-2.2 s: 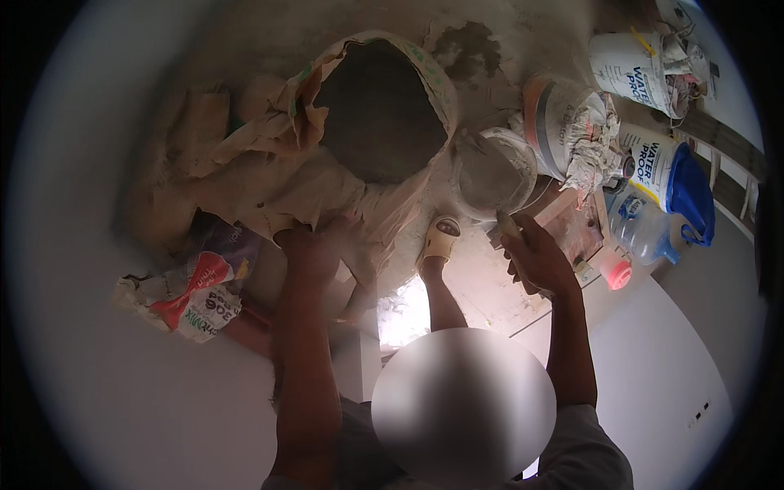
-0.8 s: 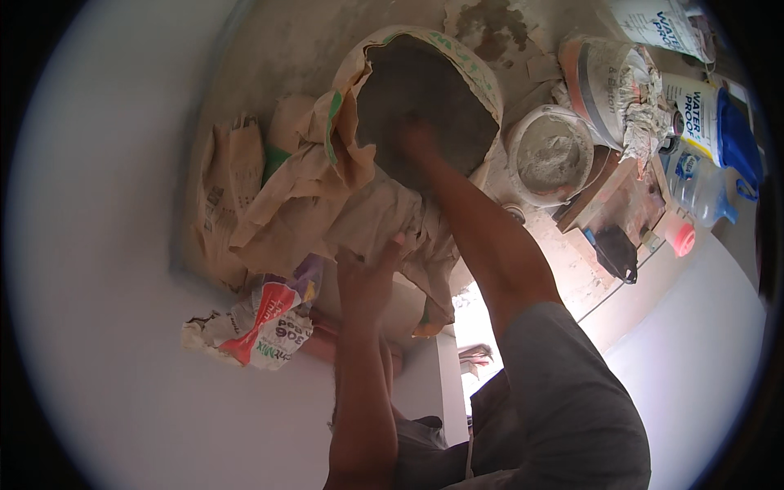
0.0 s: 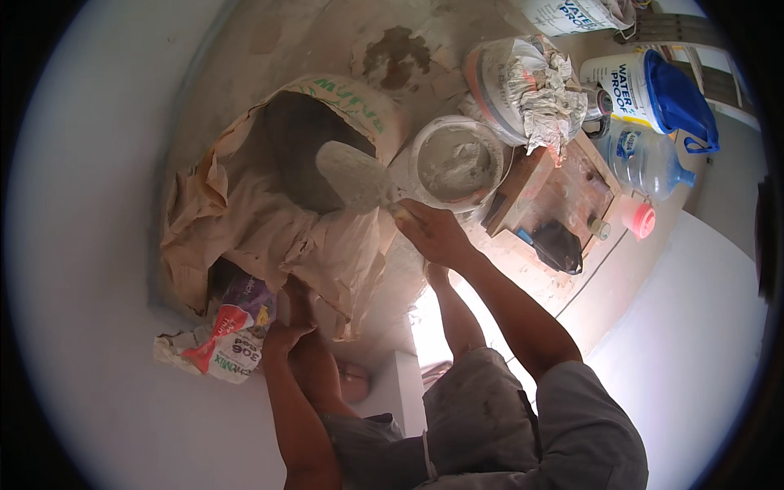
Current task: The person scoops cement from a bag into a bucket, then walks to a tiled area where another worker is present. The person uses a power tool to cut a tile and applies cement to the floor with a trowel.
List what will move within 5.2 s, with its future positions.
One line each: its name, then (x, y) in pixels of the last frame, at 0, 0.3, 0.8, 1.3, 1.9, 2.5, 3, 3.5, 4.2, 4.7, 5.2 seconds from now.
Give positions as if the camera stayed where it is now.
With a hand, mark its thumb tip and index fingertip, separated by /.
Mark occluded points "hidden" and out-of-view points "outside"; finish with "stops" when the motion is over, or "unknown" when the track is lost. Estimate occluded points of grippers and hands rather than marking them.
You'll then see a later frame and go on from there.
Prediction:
metal trowel with wooden handle: (368, 184) (467, 179) (468, 181) (479, 177) (489, 176) (389, 166) (358, 163) (335, 161) (409, 190) (462, 178) (459, 191)
left hand: (313, 327)/(283, 326) (327, 335)/(297, 325) (337, 329)/(299, 329) (338, 333)/(303, 327) (339, 332)/(309, 327) (337, 331)/(312, 326) (329, 330)/(314, 329) (332, 325)/(313, 323) (331, 330)/(299, 325) (333, 350)/(294, 328) (343, 355)/(295, 345)
right hand: (402, 222)/(402, 211) (472, 214)/(475, 203) (478, 197)/(479, 193) (495, 196)/(497, 185) (506, 190)/(514, 184) (421, 187)/(430, 178) (352, 163)/(354, 160) (336, 163)/(344, 154) (442, 227)/(444, 211) (467, 202)/(471, 194) (450, 217)/(448, 216)

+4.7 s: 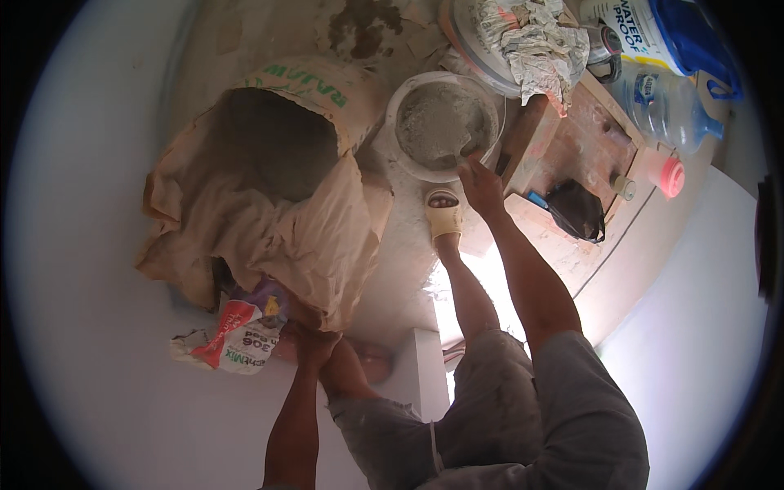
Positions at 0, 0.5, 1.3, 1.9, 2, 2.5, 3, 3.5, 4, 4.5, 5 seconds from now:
metal trowel with wooden handle: (453, 142) (453, 158) (470, 157) (485, 139) (485, 136) (472, 104) (498, 154) (487, 133) (502, 128) (465, 138) (474, 134)
left hand: (340, 336)/(300, 317) (348, 342)/(301, 334) (346, 338)/(316, 330) stops
right hand: (462, 169)/(468, 159) (446, 187)/(445, 187) (483, 179)/(488, 177) (500, 158)/(507, 148) (502, 155)/(508, 145) (502, 127)/(506, 118) (511, 162)/(523, 156) (500, 141)/(515, 138) (508, 135)/(526, 137) (470, 166)/(481, 163) (491, 145)/(503, 139)

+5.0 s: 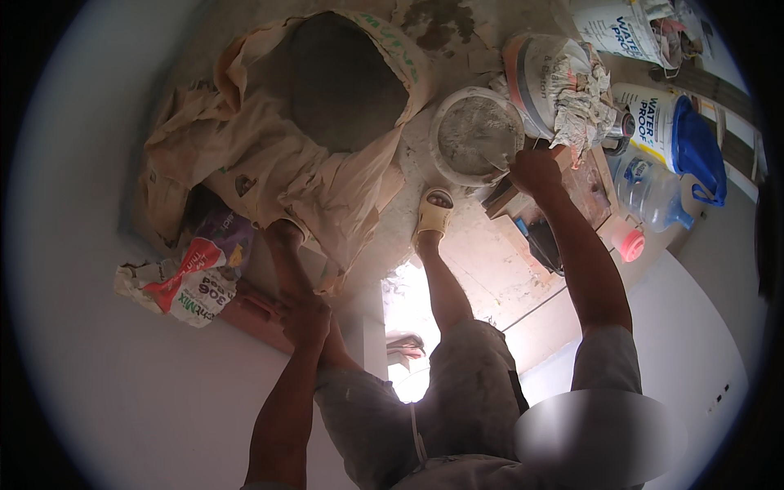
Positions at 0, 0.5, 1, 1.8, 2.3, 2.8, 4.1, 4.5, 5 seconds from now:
metal trowel with wooden handle: (501, 153) (510, 141) (499, 145) (487, 174) (483, 143) (476, 126) (456, 103) (521, 100) (476, 105)
left hand: (322, 306)/(279, 293) (322, 305)/(278, 292) (324, 308)/(277, 294) (321, 305)/(279, 293) (317, 305)/(277, 294) (318, 309)/(276, 294) (318, 307)/(276, 294) (318, 311)/(273, 293) (296, 344)/(276, 322)
right hand: (514, 167)/(523, 167) (517, 157)/(526, 155) (505, 156)/(499, 170) (499, 190)/(500, 202) (477, 163)/(490, 158) (490, 166)/(501, 159) (461, 124)/(464, 126) (517, 139)/(527, 132) (466, 159)/(469, 154)

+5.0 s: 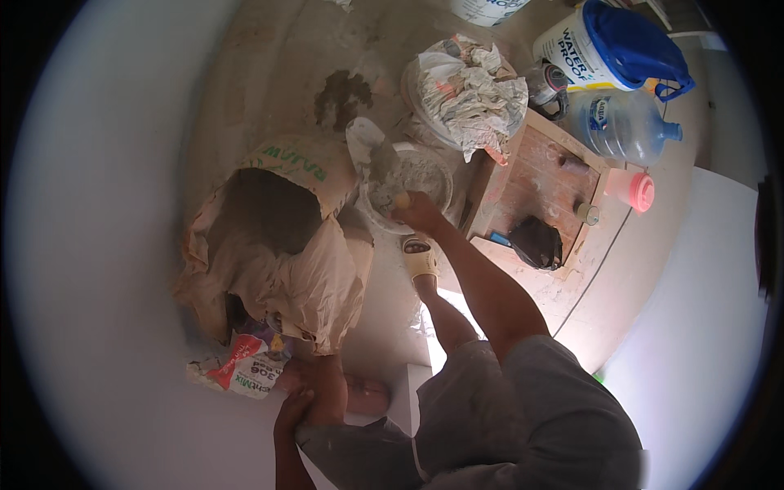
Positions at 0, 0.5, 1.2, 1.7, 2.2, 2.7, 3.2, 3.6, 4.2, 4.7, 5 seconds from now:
metal trowel with wooden handle: (381, 165) (402, 177) (537, 307) (570, 394) (524, 439) (473, 440) (484, 441) (487, 442) (425, 463) (373, 472) (365, 477)
small white mortar bucket: (407, 187) (420, 205) (510, 331) (568, 387) (543, 420) (500, 423) (494, 432) (481, 438) (429, 460) (389, 466) (384, 471)
left hand: (314, 393)/(305, 381) (347, 410)/(343, 396) (275, 361)/(281, 351) (562, 260)/(555, 257) (664, 293)/(664, 281) (631, 383)/(634, 374) (593, 428)/(595, 423) (517, 482)/(515, 481) (492, 487)/(493, 484) (478, 481)/(480, 478) (487, 483)/(491, 480)
right hand: (391, 215)/(398, 207) (385, 225)/(395, 220) (501, 336)/(497, 331) (567, 390)/(558, 385) (531, 433)/(525, 431) (484, 435)/(483, 428) (485, 440)/(486, 430) (477, 442)/(478, 434) (423, 463)/(425, 456) (377, 471)/(380, 464) (371, 478)/(373, 470)

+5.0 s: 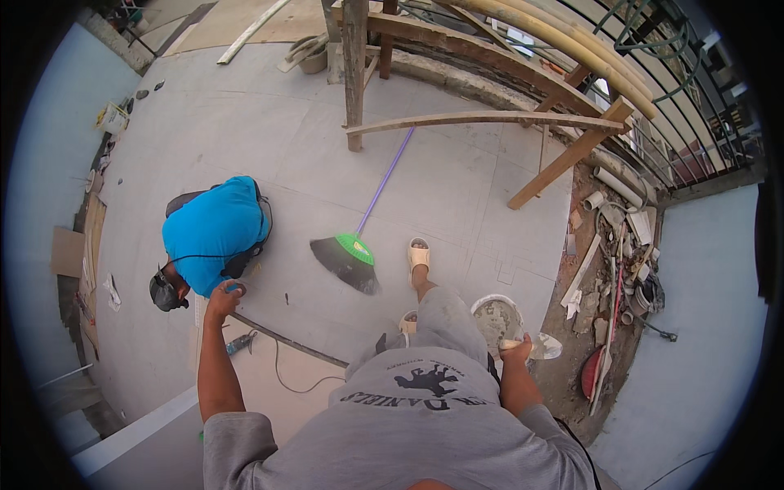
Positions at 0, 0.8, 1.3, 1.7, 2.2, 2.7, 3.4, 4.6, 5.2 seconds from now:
metal trowel with wooden handle: (537, 347) (531, 209) hidden hidden hidden (166, 86) (101, 268) (152, 366) (148, 352)
small white mortar bucket: (496, 325) (481, 208) hidden hidden hidden (175, 117) (123, 264) (161, 351) (162, 351)
left hand: (238, 292)/(233, 282) (213, 259)/(211, 265) (200, 170)/(201, 171) (180, 175)/(181, 178) (161, 194)/(166, 197) (185, 208)/(189, 213) (156, 232)/(161, 231) (96, 232)/(102, 223) (112, 269)/(121, 259)
right hand: (526, 334)/(515, 336) (510, 200)/(498, 211) (399, 104)/(396, 119) (326, 64)/(326, 76) (238, 58)/(242, 68) (163, 103)/(169, 109) (107, 268)/(111, 265) (144, 351)/(146, 350) (141, 346)/(142, 345)

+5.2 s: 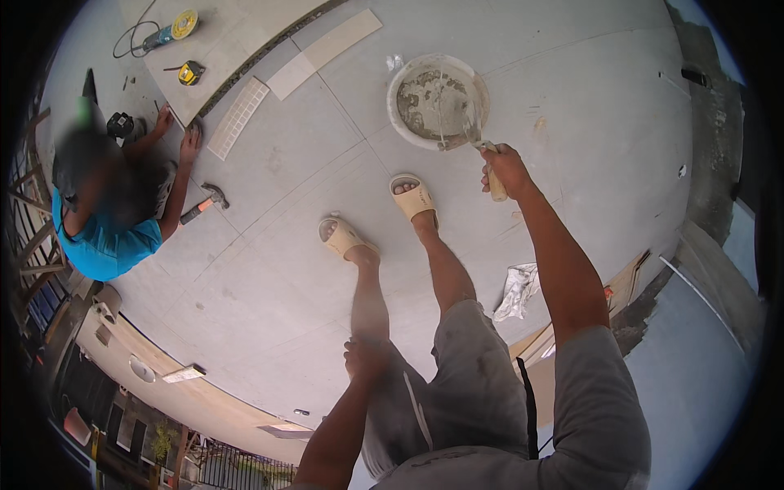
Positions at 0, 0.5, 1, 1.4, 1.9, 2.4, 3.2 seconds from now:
metal trowel with wooden handle: (478, 126) (427, 135) (444, 101) (411, 120) (452, 115) (425, 91) (462, 89)
left hand: (389, 345)/(355, 336) (412, 341)/(379, 334) (414, 342)/(382, 335) stops
right hand: (483, 151)/(486, 154) (445, 132)/(447, 141) (443, 96)/(449, 101) (428, 133)/(438, 123) (502, 110)/(494, 103) (450, 70)/(444, 66) (503, 90)/(506, 88)

